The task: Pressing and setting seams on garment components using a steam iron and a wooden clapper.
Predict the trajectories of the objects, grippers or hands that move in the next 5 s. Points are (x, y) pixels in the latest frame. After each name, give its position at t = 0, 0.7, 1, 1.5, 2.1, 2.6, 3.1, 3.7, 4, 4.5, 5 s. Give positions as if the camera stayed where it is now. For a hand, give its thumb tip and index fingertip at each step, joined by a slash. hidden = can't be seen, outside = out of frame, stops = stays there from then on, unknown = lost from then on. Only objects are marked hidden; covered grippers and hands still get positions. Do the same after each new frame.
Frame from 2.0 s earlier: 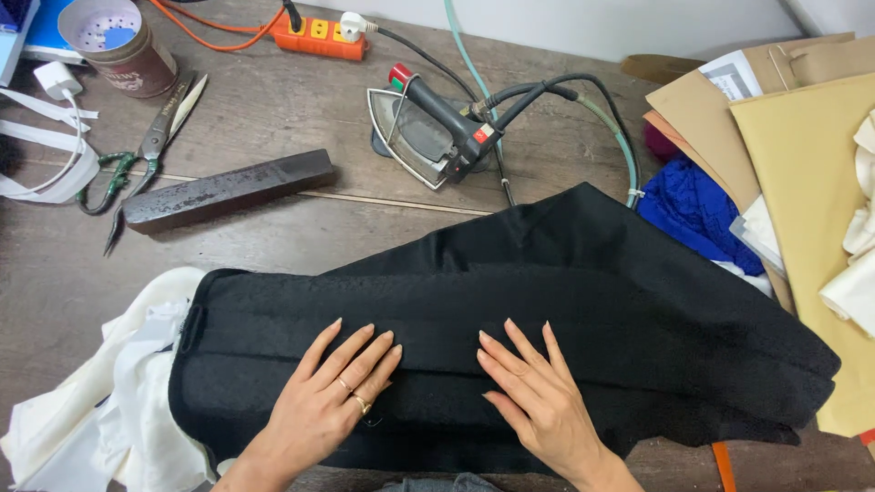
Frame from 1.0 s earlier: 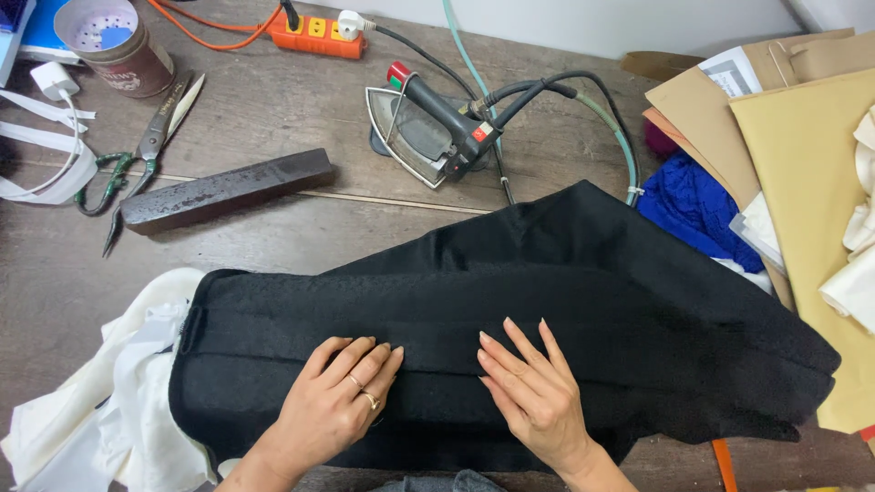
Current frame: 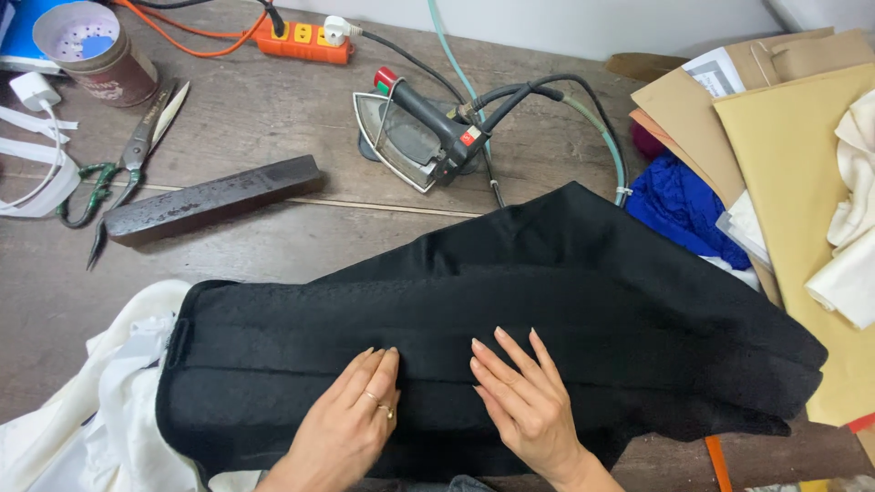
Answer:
left hand: (403, 391)/(396, 368) (425, 417)/(429, 360) (430, 411)/(431, 354) (441, 414)/(446, 353) (398, 409)/(391, 377) (196, 379)/(198, 346) (255, 388)/(278, 351) (303, 397)/(298, 346) (323, 396)/(315, 345) (411, 426)/(395, 344) (414, 432)/(405, 343)
right hand: (478, 384)/(471, 362) (597, 379)/(595, 344) (578, 377)/(581, 347) (529, 393)/(526, 374) (406, 376)/(387, 364) (409, 369)/(385, 359) (406, 368)/(384, 358) (404, 371)/(382, 357) (406, 372)/(383, 356) (411, 385)/(398, 355) (545, 332)/(528, 311)

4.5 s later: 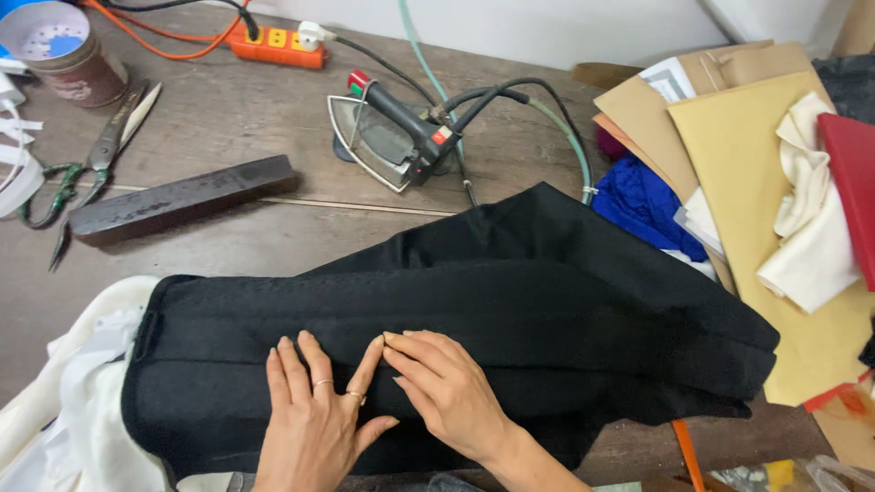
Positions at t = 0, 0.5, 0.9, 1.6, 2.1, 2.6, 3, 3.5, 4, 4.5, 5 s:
steam iron: (390, 133) (390, 133) (390, 133) (510, 179) (612, 368) (526, 369) (409, 373) (378, 375) (280, 377) (183, 386) (202, 379)
left hand: (398, 421)/(381, 339) (401, 428)/(391, 338) (393, 358)/(373, 341) (403, 419)/(397, 340) (396, 421)/(396, 349) (375, 407)/(354, 348) (271, 394)/(275, 369) (155, 349)/(138, 350) (152, 345)/(140, 355) (121, 342)/(126, 350) (102, 359)/(136, 352)
right hand: (398, 378)/(385, 349) (525, 322)/(508, 302) (401, 129)/(410, 114) (499, 143)/(535, 164) (609, 353)/(634, 364) (511, 369)/(569, 367) (380, 370)/(457, 356) (362, 378)/(416, 355) (257, 379)/(330, 349) (152, 382)/(248, 356) (180, 377)/(261, 345)

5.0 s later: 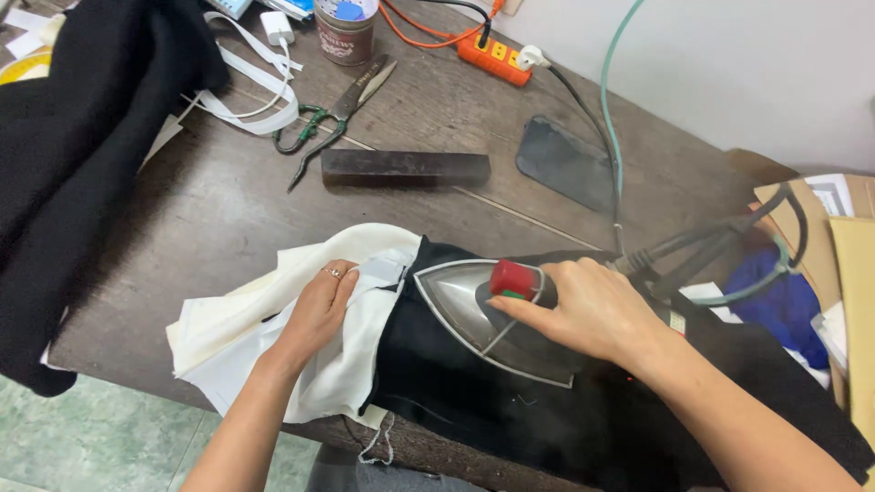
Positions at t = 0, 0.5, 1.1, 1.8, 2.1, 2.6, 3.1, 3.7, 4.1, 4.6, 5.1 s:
steam iron: (517, 318) (513, 316) (515, 324) (532, 320) (525, 321) (534, 332) (585, 357) (588, 357) (719, 421) (735, 429) (703, 404)
dark wooden clapper: (406, 168) (406, 168) (406, 168) (398, 166) (302, 187) (243, 307) (267, 275) (384, 237) (498, 310) (514, 316) (439, 252)
left hand: (351, 271)/(364, 274) (353, 271)/(359, 280) (349, 264)/(353, 274) (388, 190)/(381, 156) (290, 199)/(269, 182) (206, 316)/(230, 270) (269, 296)/(287, 291) (362, 296)/(346, 222) (483, 344)/(514, 289) (513, 350)/(529, 297) (412, 287)/(421, 225)
right hand: (500, 311)/(540, 307) (498, 313)/(540, 310) (502, 326)/(546, 317) (523, 310)/(565, 314) (508, 305)/(579, 326) (508, 317)/(574, 325) (589, 362)/(615, 343) (575, 357)/(620, 346) (728, 424)/(775, 439) (755, 440)/(775, 437) (722, 401)/(748, 415)

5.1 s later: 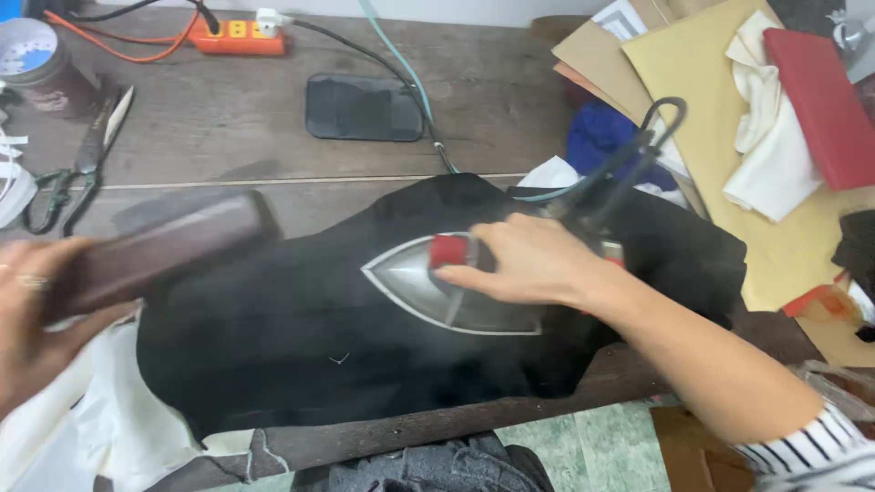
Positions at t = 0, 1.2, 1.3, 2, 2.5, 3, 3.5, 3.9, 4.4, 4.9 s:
steam iron: (465, 283) (648, 269) (641, 233) (350, 109) stops
dark wooden clapper: (123, 264) (333, 275) (400, 277) (385, 290) (426, 287) (466, 245) (472, 261) (505, 255) (538, 273) (536, 274)
left hand: (132, 310)/(93, 246) (364, 309)/(354, 254) (425, 312)/(419, 253) (440, 301)/(438, 269) (434, 334)/(424, 262) (452, 278)/(454, 223) (286, 239)/(280, 212) (220, 282)/(202, 241) (215, 282)/(200, 247) (142, 304)/(143, 276)
right hand: (435, 275)/(491, 273) (644, 226)/(680, 249) (636, 192)/(672, 214) (328, 84)/(341, 87) (413, 150)/(392, 140) (571, 220)/(549, 198) (499, 274)/(502, 246) (525, 289)/(512, 231) (540, 291)/(521, 256) (537, 313)/(530, 252)

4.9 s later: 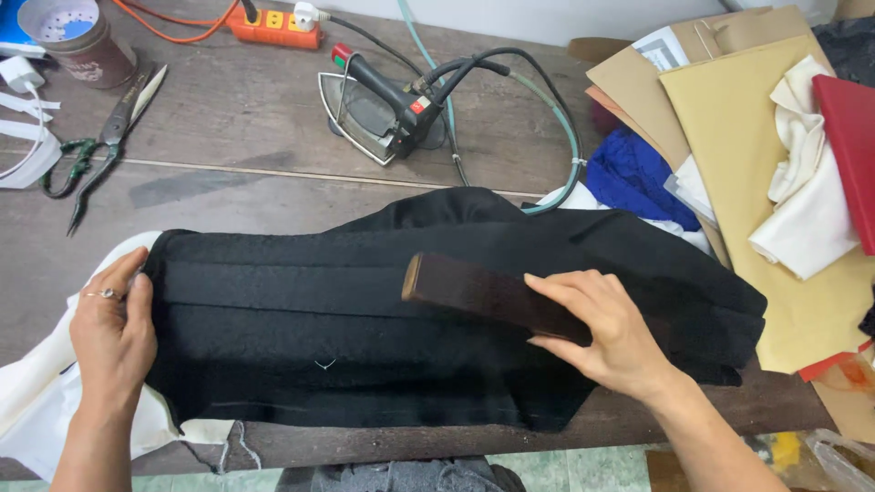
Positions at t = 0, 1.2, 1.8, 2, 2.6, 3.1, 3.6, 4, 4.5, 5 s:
dark wooden clapper: (533, 303) (308, 297) (496, 280) (551, 280) (546, 319) (426, 302) (327, 287) (319, 315) (352, 267) (324, 293)
left hand: (139, 280)/(145, 253) (37, 278)/(108, 246) (280, 269)/(260, 224) (285, 271)/(264, 226) (283, 276)/(257, 225) (44, 309)/(52, 272) (79, 330)/(85, 303) (61, 322)/(73, 295) (18, 281)/(19, 251) (225, 316)/(220, 242)
right hand: (530, 343)/(530, 280) (278, 326)/(234, 269) (486, 305)/(469, 248) (538, 301)/(524, 245) (535, 341)/(525, 289) (401, 331)/(378, 273) (279, 305)/(286, 253) (259, 355)/(234, 289) (288, 294)/(270, 232) (244, 303)/(223, 242)

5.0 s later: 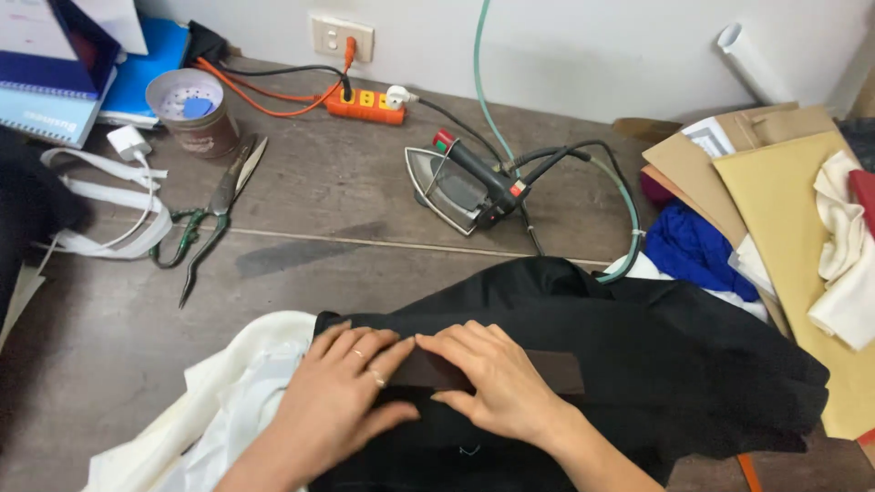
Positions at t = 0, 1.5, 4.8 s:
dark wooden clapper: (444, 369) (307, 237) (307, 237)
black garment with white section: (540, 383) (540, 370) (391, 382)
left hand: (417, 412)/(411, 339) (357, 332)/(353, 332) (128, 424)/(105, 388)
right hand: (433, 399)/(416, 340) (716, 329)/(727, 300) (736, 381)/(705, 380)

